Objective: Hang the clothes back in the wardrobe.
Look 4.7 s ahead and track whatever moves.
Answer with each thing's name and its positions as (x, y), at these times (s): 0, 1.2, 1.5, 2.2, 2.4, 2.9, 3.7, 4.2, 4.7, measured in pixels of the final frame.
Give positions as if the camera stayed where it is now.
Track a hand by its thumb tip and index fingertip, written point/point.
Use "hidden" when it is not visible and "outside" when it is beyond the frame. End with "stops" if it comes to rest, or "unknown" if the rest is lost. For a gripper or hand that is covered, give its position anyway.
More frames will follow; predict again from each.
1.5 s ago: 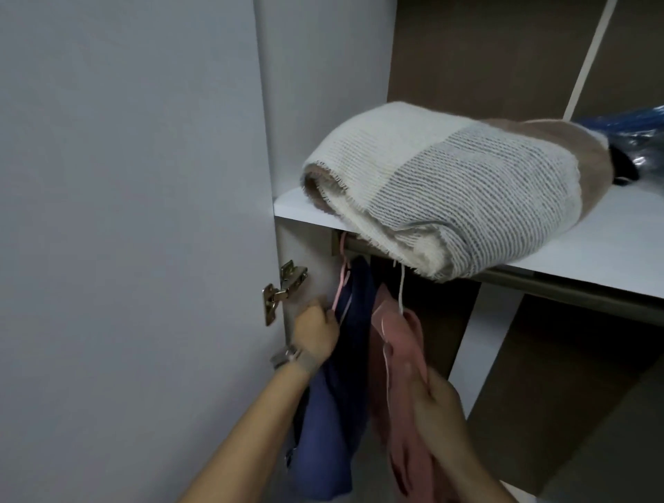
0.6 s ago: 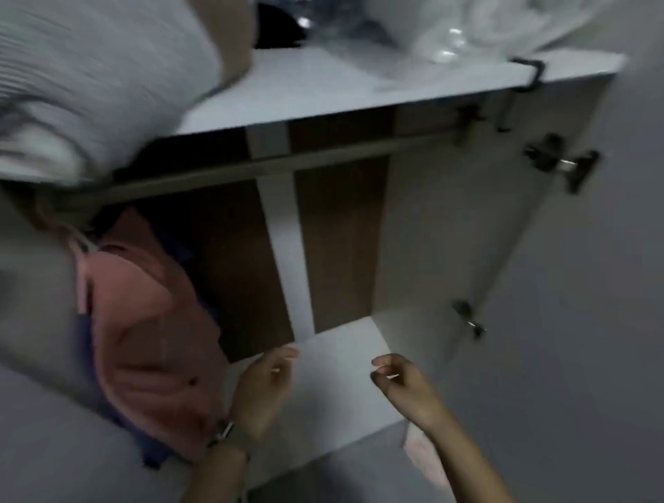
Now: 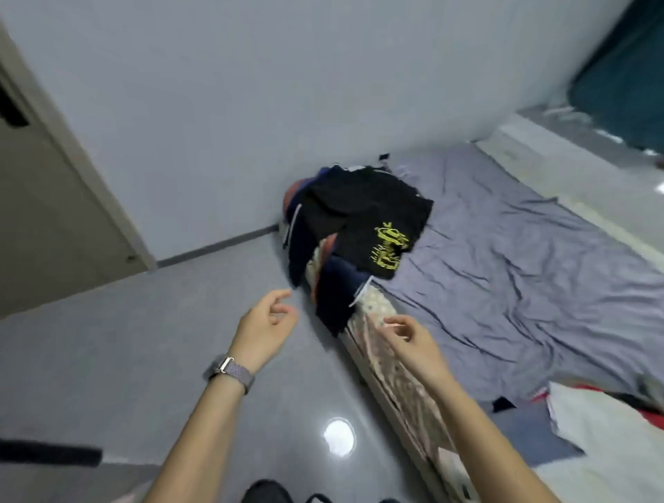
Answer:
white sweatshirt on hanger: (607, 451) outside outside outside outside outside outside hidden hidden
red top on hanger: (591, 389) (591, 389) (591, 389) outside outside (586, 404) outside outside outside
left hand: (295, 314)/(296, 296) outside outside outside outside outside unknown
right hand: (376, 330)/(380, 325) outside outside outside outside outside unknown

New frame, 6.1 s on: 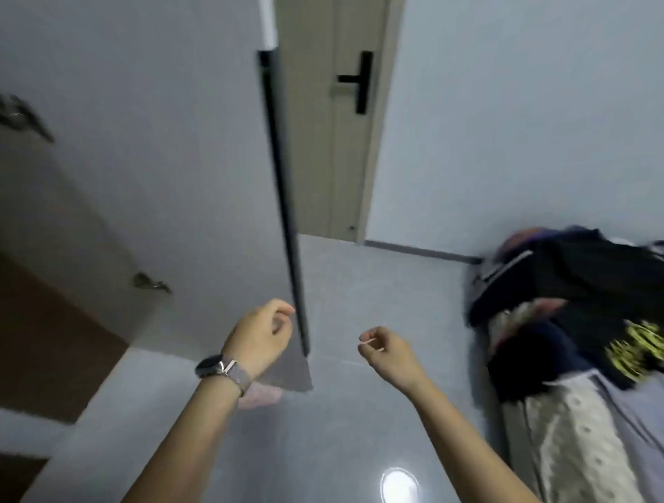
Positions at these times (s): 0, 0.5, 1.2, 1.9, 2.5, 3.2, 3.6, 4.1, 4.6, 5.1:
dark navy top on hanger: hidden hidden hidden hidden outside hidden outside (586, 502) outside outside
left hand: (286, 323)/(293, 314) outside outside outside unknown
right hand: (362, 348)/(359, 344) outside unknown

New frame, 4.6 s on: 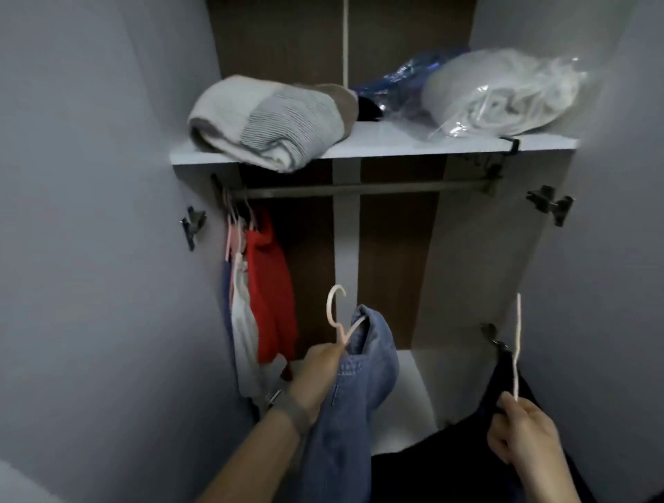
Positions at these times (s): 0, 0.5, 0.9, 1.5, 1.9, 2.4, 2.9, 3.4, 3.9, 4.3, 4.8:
denim jacket on hanger: (348, 415) (282, 286) (288, 290) (259, 273) stops
dark navy top on hanger: (456, 467) (395, 314) (362, 326) (290, 350) (278, 329) stops
left hand: (350, 345)/(357, 362) (268, 195)/(261, 201) (261, 202)/(246, 201) (251, 256)/(261, 249) (388, 298)/(394, 297) unknown
right hand: (501, 394)/(503, 411) (401, 281)/(403, 278) (359, 254)/(361, 259) (266, 238)/(262, 245) (440, 345)/(437, 341) unknown

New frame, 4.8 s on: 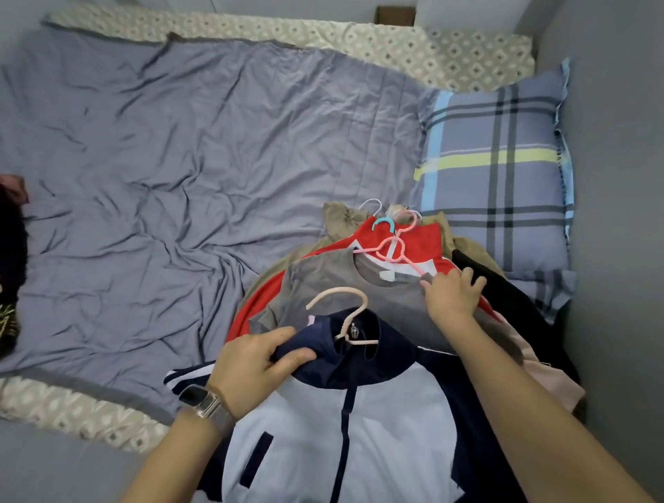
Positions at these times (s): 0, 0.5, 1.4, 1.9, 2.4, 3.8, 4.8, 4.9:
navy and white track jacket: (348, 436) (243, 497) hidden hidden hidden hidden hidden hidden
gray shirt on pink hanger: (363, 290) (326, 455) hidden hidden hidden hidden hidden hidden
left hand: (308, 355)/(296, 347) (58, 426)/(88, 419) unknown
right hand: (425, 282)/(442, 285) outside/(228, 502) unknown

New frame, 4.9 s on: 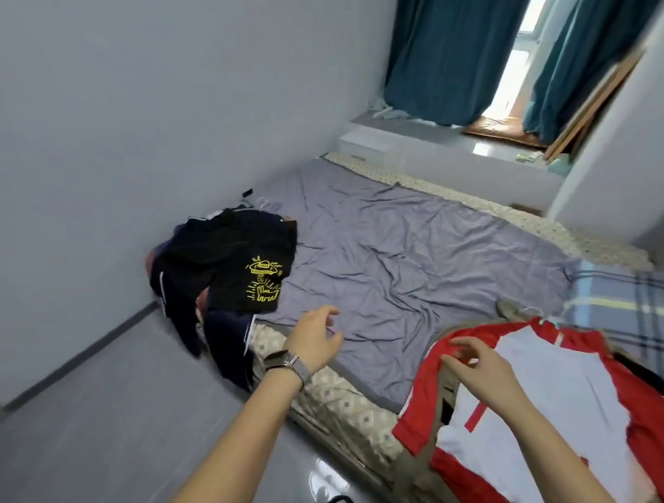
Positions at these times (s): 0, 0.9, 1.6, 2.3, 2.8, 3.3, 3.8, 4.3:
red and white track jacket: (545, 415) (545, 415) (552, 395) (541, 387) (548, 383) (566, 390) (344, 374) outside
khaki jacket on hanger: (425, 456) (425, 456) (425, 456) (539, 342) (576, 326) (512, 297) (278, 270) (25, 501)
left hand: (343, 329)/(339, 310) (522, 349)/(531, 343) (543, 335)/(522, 317) (538, 325)/(504, 335) (527, 331)/(503, 332) (533, 324)/(502, 328) (287, 312)/(262, 302) outside
right hand: (441, 360)/(446, 347) (620, 412)/(613, 397) (592, 363)/(615, 377) (570, 343)/(580, 348) (619, 342)/(623, 356) (642, 341)/(652, 373) (373, 362)/(398, 376) outside

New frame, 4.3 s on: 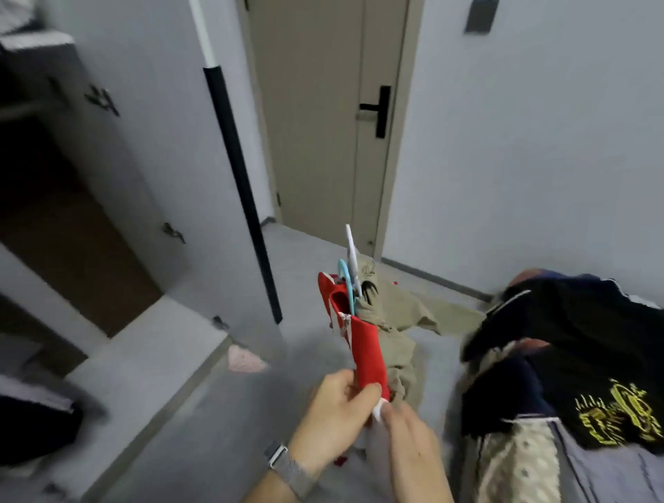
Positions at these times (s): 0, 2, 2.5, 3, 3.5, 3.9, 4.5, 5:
red and white track jacket: (365, 363) outside outside outside hidden hidden hidden hidden
khaki jacket on hanger: (399, 337) hidden outside outside hidden hidden hidden hidden
left hand: (381, 387)/(379, 397) outside outside outside (195, 243)/(193, 238) (419, 464)/(431, 463) outside unknown

